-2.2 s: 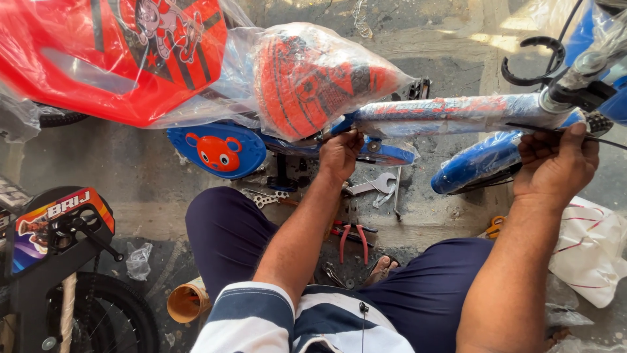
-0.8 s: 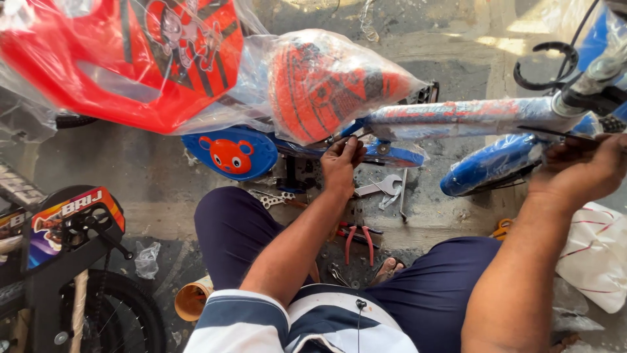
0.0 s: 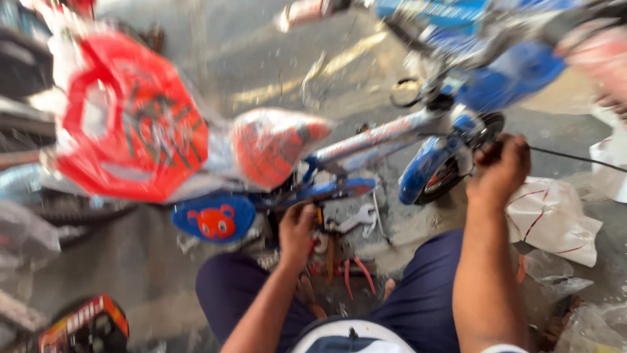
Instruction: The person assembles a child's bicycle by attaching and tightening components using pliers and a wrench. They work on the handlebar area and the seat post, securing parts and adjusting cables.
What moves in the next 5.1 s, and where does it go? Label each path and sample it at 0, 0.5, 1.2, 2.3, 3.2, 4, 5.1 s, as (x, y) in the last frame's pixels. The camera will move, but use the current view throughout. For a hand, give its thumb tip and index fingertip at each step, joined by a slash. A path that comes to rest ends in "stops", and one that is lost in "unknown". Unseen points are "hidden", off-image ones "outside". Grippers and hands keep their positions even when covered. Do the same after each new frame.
blue child's bicycle with red seat: (306, 164) (323, 171) (315, 180) (266, 173) (266, 173) (266, 173) (294, 195)
black brake cable: (534, 149) (614, 186) (440, 220) (491, 110) (596, 45) (505, 99) (519, 128)
left hand: (309, 206)/(310, 202) outside (362, 259)/(349, 248) (534, 14)/outside (583, 58)/(576, 51) (451, 121)/(417, 27) (535, 66)/(538, 27)
right hand: (523, 138)/(507, 140) outside (451, 243)/(445, 222) (554, 167)/(574, 159) outside (594, 15)/(570, 12) (571, 46)/(558, 40)

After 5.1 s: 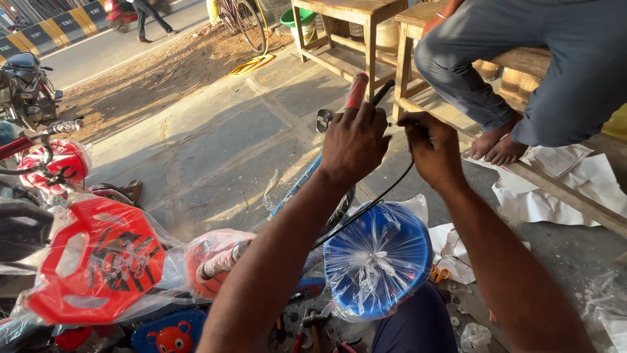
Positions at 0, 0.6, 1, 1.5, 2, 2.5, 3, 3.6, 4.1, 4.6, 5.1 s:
blue child's bicycle with red seat: (230, 270) (225, 268) (224, 274) (212, 271) (209, 269) (216, 271) (219, 271) (215, 269) (214, 269) (212, 274) (260, 261)
black brake cable: (397, 183) (394, 185) (398, 191) (339, 202) (330, 202) (353, 199) (355, 199) (349, 200) (356, 198) (359, 189) (368, 182)
left hand: (388, 141)/(379, 118) (383, 128)/(377, 118) (386, 125)/(377, 118) (371, 141)/(371, 136) (374, 142)/(369, 141) (362, 131)/(371, 110) (362, 131)/(372, 117) (363, 131)/(374, 116) (363, 130)/(374, 117) (359, 133)/(365, 110) (230, 275)/(232, 258)
right hand: (405, 126)/(397, 123) (400, 127)/(395, 121) (401, 131)/(391, 131) (364, 162)/(356, 173) (359, 170)/(344, 172) (374, 155)/(361, 158) (373, 151)/(362, 156) (378, 139)/(365, 147) (376, 138)/(367, 148) (396, 137)/(377, 145) (391, 293)/(407, 262)

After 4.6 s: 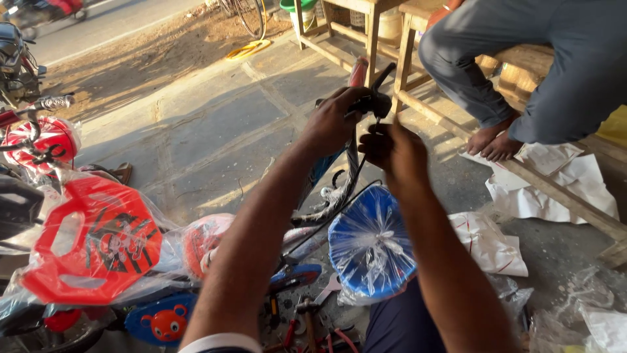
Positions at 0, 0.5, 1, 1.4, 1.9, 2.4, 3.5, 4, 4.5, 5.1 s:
blue child's bicycle with red seat: (211, 247) (256, 239) (240, 232) (238, 241) (218, 248) (249, 240) (242, 222) (259, 222) (261, 225) (254, 226)
black brake cable: (360, 169) (369, 162) (369, 162) (351, 139) hidden hidden hidden (344, 178) (348, 163) (350, 159)
left hand: (362, 113)/(369, 90) (228, 250)/(230, 235) (281, 259)/(275, 218) (281, 262)/(277, 227) (258, 266)/(276, 212) (248, 206)/(235, 208) (228, 131)/(220, 130) (255, 99)/(255, 98) (254, 145)/(254, 139) (259, 267)/(243, 263)
right hand: (398, 119)/(379, 126) (388, 270)/(404, 241) (362, 129)/(368, 120) (339, 96)/(342, 99) (311, 253)/(313, 218) (280, 296)/(278, 262) (338, 148)/(365, 117) (340, 177)/(343, 178) (350, 165)/(353, 170) (349, 183)/(353, 182)

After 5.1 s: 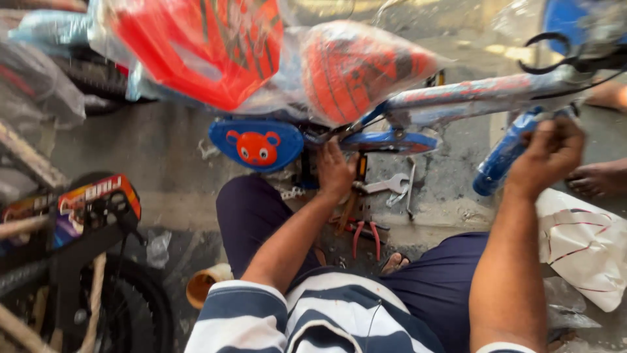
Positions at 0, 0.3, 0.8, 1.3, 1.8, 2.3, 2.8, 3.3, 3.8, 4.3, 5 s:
black brake cable: (578, 90) outside (621, 74) outside outside (562, 94) (551, 95) hidden hidden hidden (577, 113)
left hand: (358, 155)/(342, 142) (354, 146)/(351, 143) (350, 131)/(350, 126) (363, 130)/(359, 124) (355, 131)/(358, 127) (347, 139)/(347, 123) (330, 155)/(312, 139) (326, 146)/(315, 137) (329, 155)/(320, 145) (330, 150)/(318, 141) (367, 159)/(365, 145)
right hand: (549, 123)/(552, 124) (537, 124)/(540, 123) (530, 121)/(532, 122) (539, 119)/(539, 118) (603, 84)/(600, 83) (585, 89)/(581, 81) (569, 96)/(563, 94) (407, 86)/(407, 86) (352, 79)/(353, 80) (360, 68)/(362, 66) (414, 151)/(421, 143)

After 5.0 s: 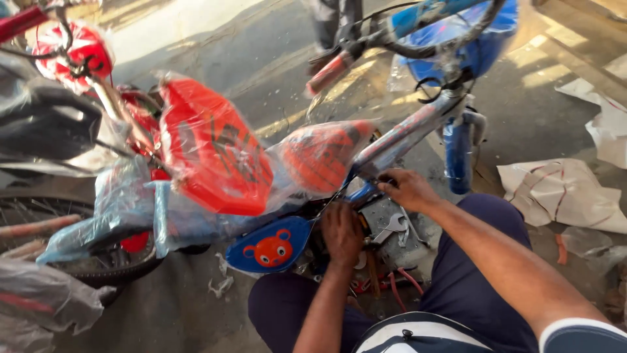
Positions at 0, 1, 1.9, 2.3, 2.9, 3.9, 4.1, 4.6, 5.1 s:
black brake cable: (460, 103) (458, 88) (456, 92) (477, 67) (501, 57) hidden hidden hidden (465, 82)
red-handled pliers: (398, 279) (398, 279) (398, 279) (398, 279) (398, 279) (398, 279) (398, 279) (401, 269) (399, 247)
left hand: (353, 209)/(345, 199) (337, 192)/(334, 184) (348, 187)/(342, 181) (346, 188)/(343, 183) (345, 186)/(341, 174) (343, 182)/(341, 180) (341, 186)/(340, 184) (343, 187)/(338, 177) (344, 183)/(338, 175)
right hand: (382, 184)/(384, 176) (380, 221)/(376, 205) (470, 72)/(467, 87) outside outside (578, 147)/(603, 119) (518, 161)/(520, 150) (382, 240)/(387, 235) (382, 241)/(386, 239)

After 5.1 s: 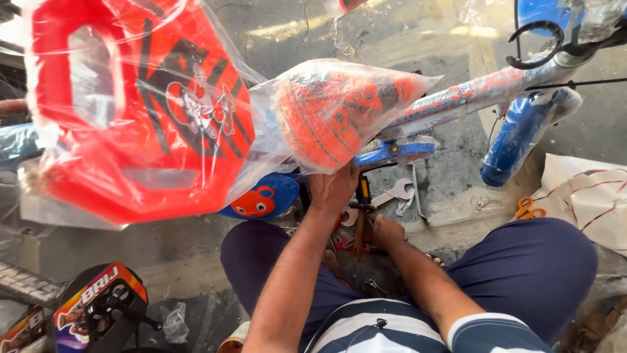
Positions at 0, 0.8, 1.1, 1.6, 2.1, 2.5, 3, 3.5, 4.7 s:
black brake cable: (578, 83) (589, 80) (565, 86) (550, 90) (545, 93) (545, 92) (542, 93) (541, 90) (559, 89)
red-handled pliers: (391, 243) (404, 209) (381, 197) (363, 191) (364, 190) (363, 191) (363, 188) (362, 189) (367, 186)
left hand: (352, 166)/(347, 154) (349, 165)/(345, 153) (341, 166)/(339, 151) (343, 169)/(340, 161) (343, 168)/(340, 164) (343, 168)/(341, 165) (341, 167)/(340, 165) (344, 171)/(342, 166) (347, 172)/(346, 166)
right hand: (374, 224)/(380, 223) (404, 235)/(408, 229) (380, 214)/(375, 202) (365, 206)/(356, 194) (362, 205)/(354, 192) (358, 203)/(359, 190) (361, 207)/(365, 196) (361, 208)/(361, 196) (365, 208)/(369, 199)

